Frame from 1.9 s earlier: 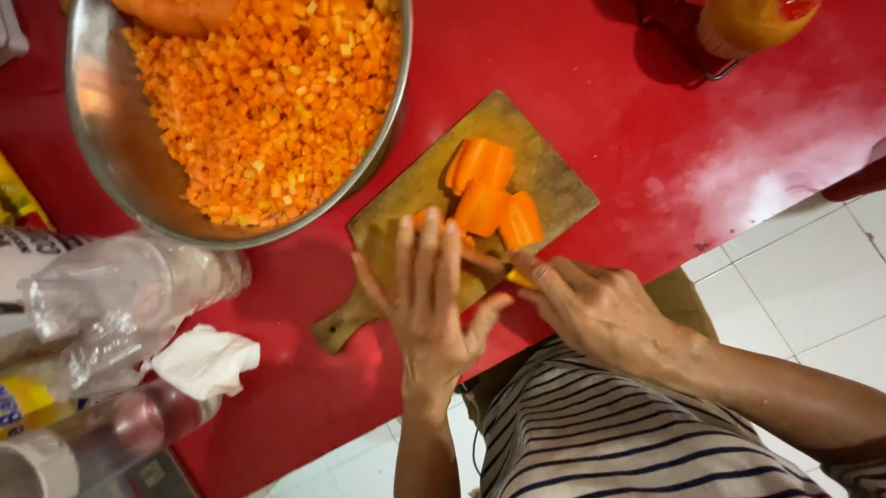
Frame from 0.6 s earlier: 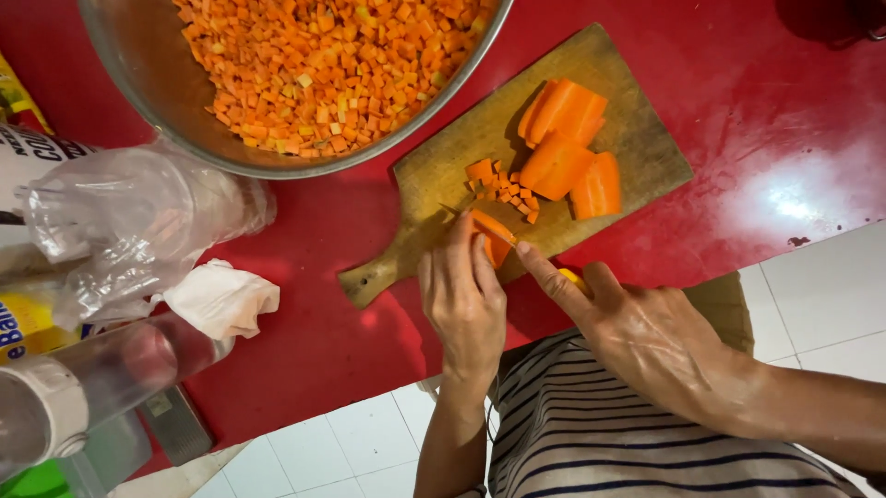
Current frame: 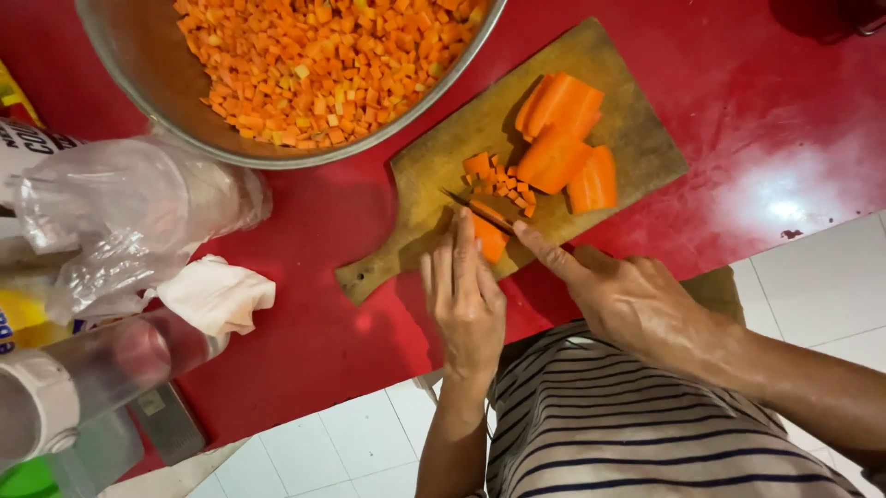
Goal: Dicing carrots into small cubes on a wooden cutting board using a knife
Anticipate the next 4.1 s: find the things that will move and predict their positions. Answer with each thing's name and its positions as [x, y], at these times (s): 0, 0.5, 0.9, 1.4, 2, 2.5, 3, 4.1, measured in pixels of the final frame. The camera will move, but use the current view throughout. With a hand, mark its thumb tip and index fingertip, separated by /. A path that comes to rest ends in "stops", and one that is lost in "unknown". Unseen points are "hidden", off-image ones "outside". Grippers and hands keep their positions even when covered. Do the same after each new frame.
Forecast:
yellow-handled knife: [509, 230] [512, 244] [512, 248] [509, 232] [506, 245] [504, 234] [511, 253] [501, 254]
left hand: [472, 242]/[462, 214] [481, 240]/[467, 218] [480, 240]/[465, 219] [482, 249]/[460, 221] [481, 243]/[461, 221] [480, 251]/[466, 226] [478, 254]/[477, 243] [467, 254]/[463, 233]
right hand: [599, 292]/[528, 229] [613, 309]/[530, 251] [617, 305]/[530, 252] [599, 293]/[523, 234] [601, 307]/[527, 252] [592, 287]/[521, 238] [607, 316]/[531, 261] [590, 287]/[515, 264]

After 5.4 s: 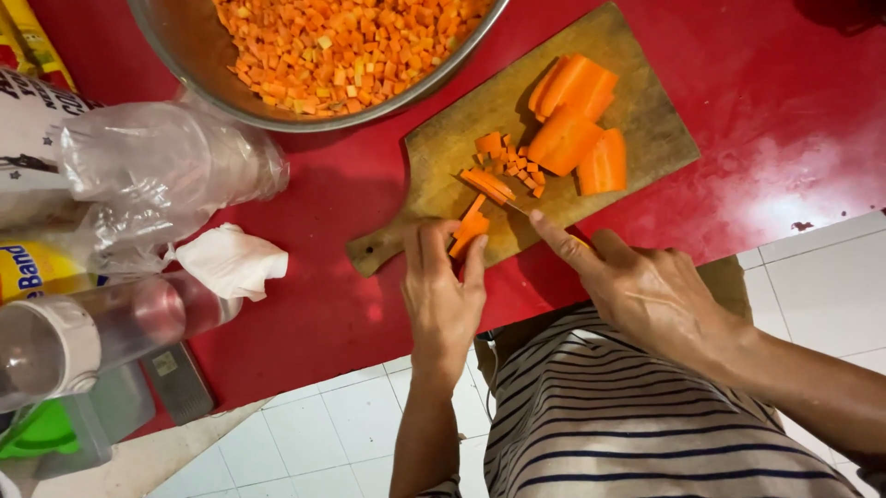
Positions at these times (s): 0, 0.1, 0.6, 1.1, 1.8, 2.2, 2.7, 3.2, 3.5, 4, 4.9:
yellow-handled knife: [526, 213] [525, 214] [523, 217] [527, 212] [530, 209] [524, 223] [512, 209] [513, 228] [520, 221] [513, 231] [500, 218]
carrot slab cut into sticks: [469, 228] [470, 226] [476, 217] [485, 207] [485, 209] [488, 207] [482, 213] [482, 213] [480, 215] [482, 216] [476, 223]
left hand: [479, 236]/[459, 227] [481, 235]/[461, 221] [489, 223]/[470, 208] [491, 218]/[475, 205] [490, 225]/[476, 209] [489, 225]/[479, 213] [479, 234]/[472, 214] [482, 231]/[474, 219] [480, 234]/[473, 217] [480, 236]/[473, 224] [476, 242]/[456, 218]
right hand: [597, 277]/[541, 218] [598, 274]/[537, 218] [603, 275]/[538, 219] [611, 278]/[543, 214] [610, 272]/[547, 213] [619, 280]/[536, 225] [588, 264]/[527, 215] [615, 290]/[529, 237] [607, 284]/[535, 225] [594, 284]/[532, 236] [575, 273]/[518, 225]

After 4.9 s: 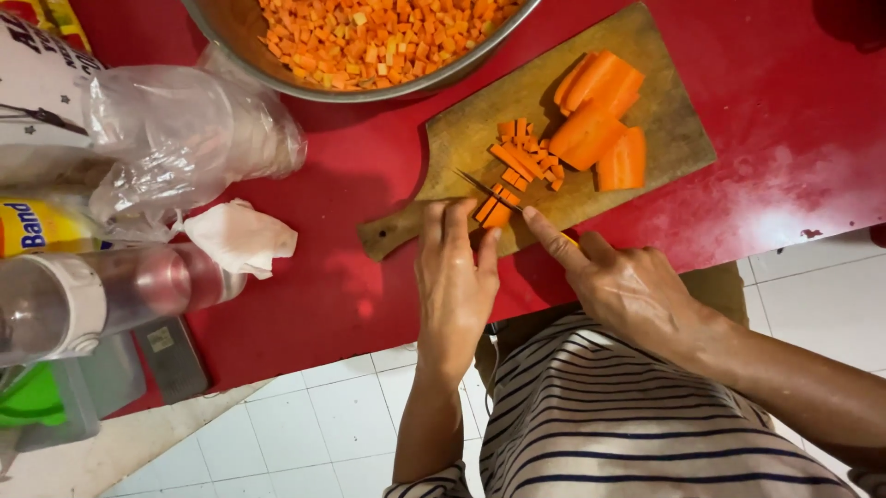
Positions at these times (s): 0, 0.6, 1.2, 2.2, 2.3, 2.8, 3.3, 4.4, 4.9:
yellow-handled knife: [516, 208] [522, 226] [511, 210] [502, 219] [505, 213] [510, 233] [515, 229] [551, 187] [536, 201]
carrot slab cut into sticks: [494, 210] [499, 207] [493, 212] [497, 205] [492, 208] [514, 190] [514, 190] hidden hidden
thin carrot sticks: [515, 160] [515, 160] [515, 160] [515, 160] [515, 160] [515, 154] [495, 165] [507, 192] [511, 193]
left hand: [493, 229]/[476, 203] [493, 226]/[488, 216] [490, 226]/[477, 203] [489, 223]/[487, 218] [489, 223]/[488, 208] [480, 181]/[516, 155] [472, 173]/[485, 167] [510, 205]/[505, 194] [511, 205]/[505, 193]
right hand: [587, 267]/[536, 215] [618, 293]/[541, 236] [573, 268]/[526, 209] [576, 269]/[523, 222] [570, 266]/[526, 213] [580, 294]/[529, 238] [605, 280]/[534, 232] [607, 261]/[569, 196] [617, 269]/[553, 210]

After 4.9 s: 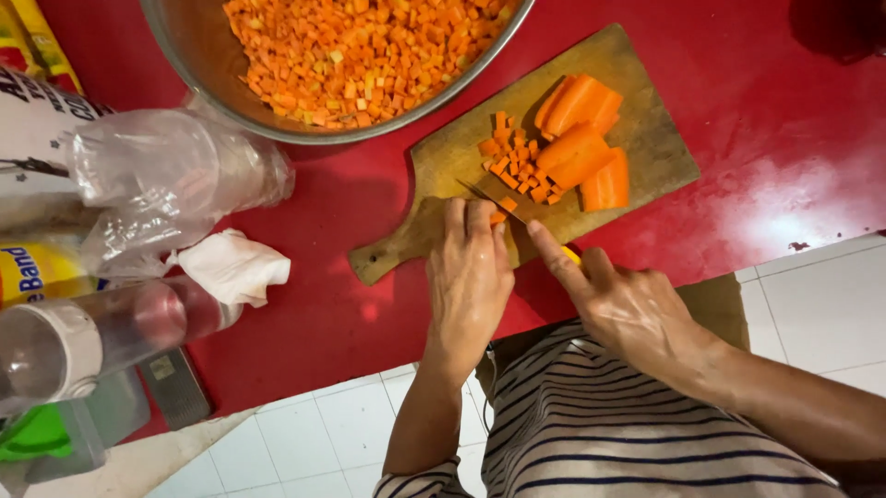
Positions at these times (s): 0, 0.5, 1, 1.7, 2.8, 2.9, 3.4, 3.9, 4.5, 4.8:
yellow-handled knife: [523, 221] [521, 225] [506, 215] [508, 233] [509, 214] [525, 206] [580, 168] [624, 144] [681, 127] [698, 121]
stack of carrot slabs: [579, 107] [579, 107] [579, 107] [579, 107] [579, 107] [579, 107] [579, 107] [579, 107] [598, 108] [614, 104]
smooth carrot slab: [573, 155] [573, 155] [573, 155] [573, 155] [573, 155] [573, 155] [573, 155] [571, 154] [586, 141] [599, 134]
left hand: [498, 229]/[491, 217] [491, 234]/[489, 222] [493, 236]/[486, 216] [484, 237]/[480, 228] [474, 226]/[477, 213] [480, 216]/[482, 198] [504, 134]/[506, 119] [549, 117]/[547, 86] [603, 136]/[605, 79] [617, 121]/[631, 72]
right hand: [607, 286]/[540, 231] [593, 289]/[541, 231] [579, 271]/[528, 219] [591, 289]/[522, 241] [578, 272]/[531, 221] [590, 264]/[547, 225] [633, 232]/[607, 180] [666, 221]/[654, 166] [706, 215]/[719, 143] [723, 208]/[738, 135]

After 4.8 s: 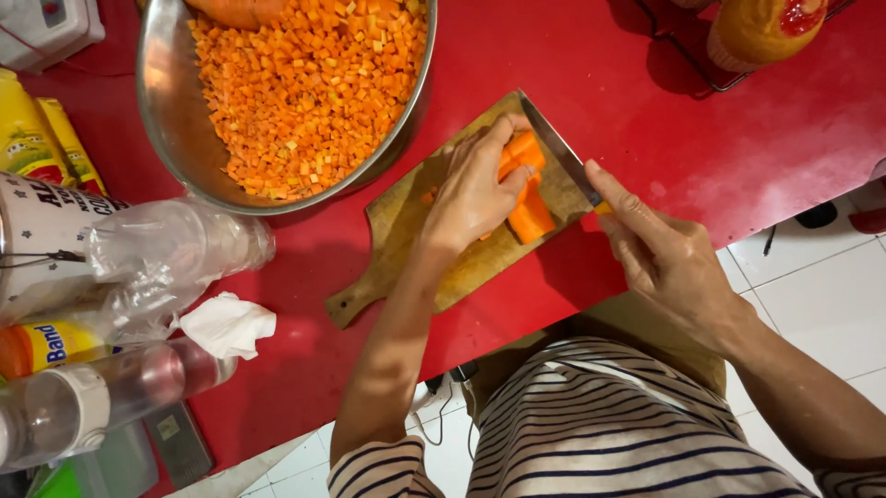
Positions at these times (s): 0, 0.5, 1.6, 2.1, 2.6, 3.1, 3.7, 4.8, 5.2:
yellow-handled knife: [572, 163] [528, 182] [395, 298] [375, 241] [444, 234] [469, 278] [496, 256] [515, 245] [514, 226]
stack of carrot slabs: [519, 155] [445, 245] [399, 261] [386, 235] [384, 229] [388, 227] stops
carrot slab with pale core: [529, 216] [528, 214] [399, 286] hidden hidden hidden hidden hidden hidden
rounded carrot piece: hidden [494, 175] [494, 175] [494, 175] [494, 175] [494, 175] [494, 175] [511, 158] [459, 209]
small pile of diced carrot: [455, 207] [455, 207] [455, 207] [455, 207] [455, 207] [455, 207] [463, 202] [476, 187] [481, 181]
left hand: [525, 168]/[526, 130] [435, 235]/[432, 192] [388, 260]/[376, 227] [374, 236]/[369, 201] [360, 228]/[363, 187] [375, 224]/[363, 188] [374, 224]/[367, 190] [521, 178]/[496, 156] [466, 208]/[468, 211]
right hand: [612, 228]/[599, 171] [539, 244]/[557, 201] [452, 304]/[440, 289] [422, 267]/[430, 260] [467, 267]/[469, 248] [501, 322]/[503, 302] [534, 308]/[535, 287] [532, 276]/[540, 265] [545, 264]/[552, 255]

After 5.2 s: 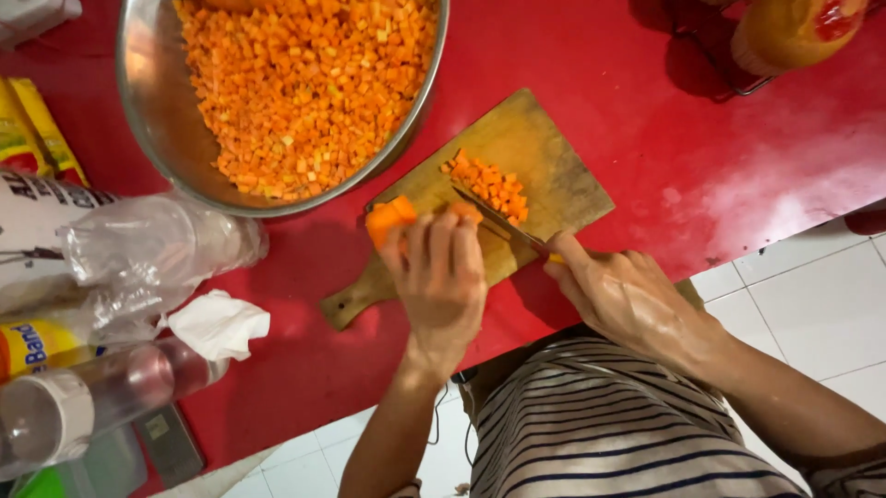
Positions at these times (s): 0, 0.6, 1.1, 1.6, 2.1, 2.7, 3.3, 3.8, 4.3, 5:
yellow-handled knife: [521, 232] [499, 243] [499, 244] [485, 229] [495, 232] [494, 250] [495, 250] [493, 249] [488, 247] [488, 233]
rounded carrot piece: [464, 214] [469, 231] [467, 228] [462, 233] stops
left hand: [471, 214]/[473, 217] [457, 232]/[465, 229] [458, 230]/[465, 229] [458, 231]/[461, 237] [453, 241]/[461, 240] [448, 243]/[459, 245] [452, 244]/[461, 237] [446, 243]/[459, 241] [455, 240]/[460, 239] [441, 242]/[457, 246]
right hand: [552, 274]/[559, 264] [583, 303]/[515, 244] [597, 293]/[506, 241] [547, 279]/[499, 231] [562, 290]/[507, 237] [594, 303]/[509, 252] [591, 306]/[508, 252] [590, 302]/[506, 254] [577, 287]/[499, 249] [539, 284]/[507, 230]

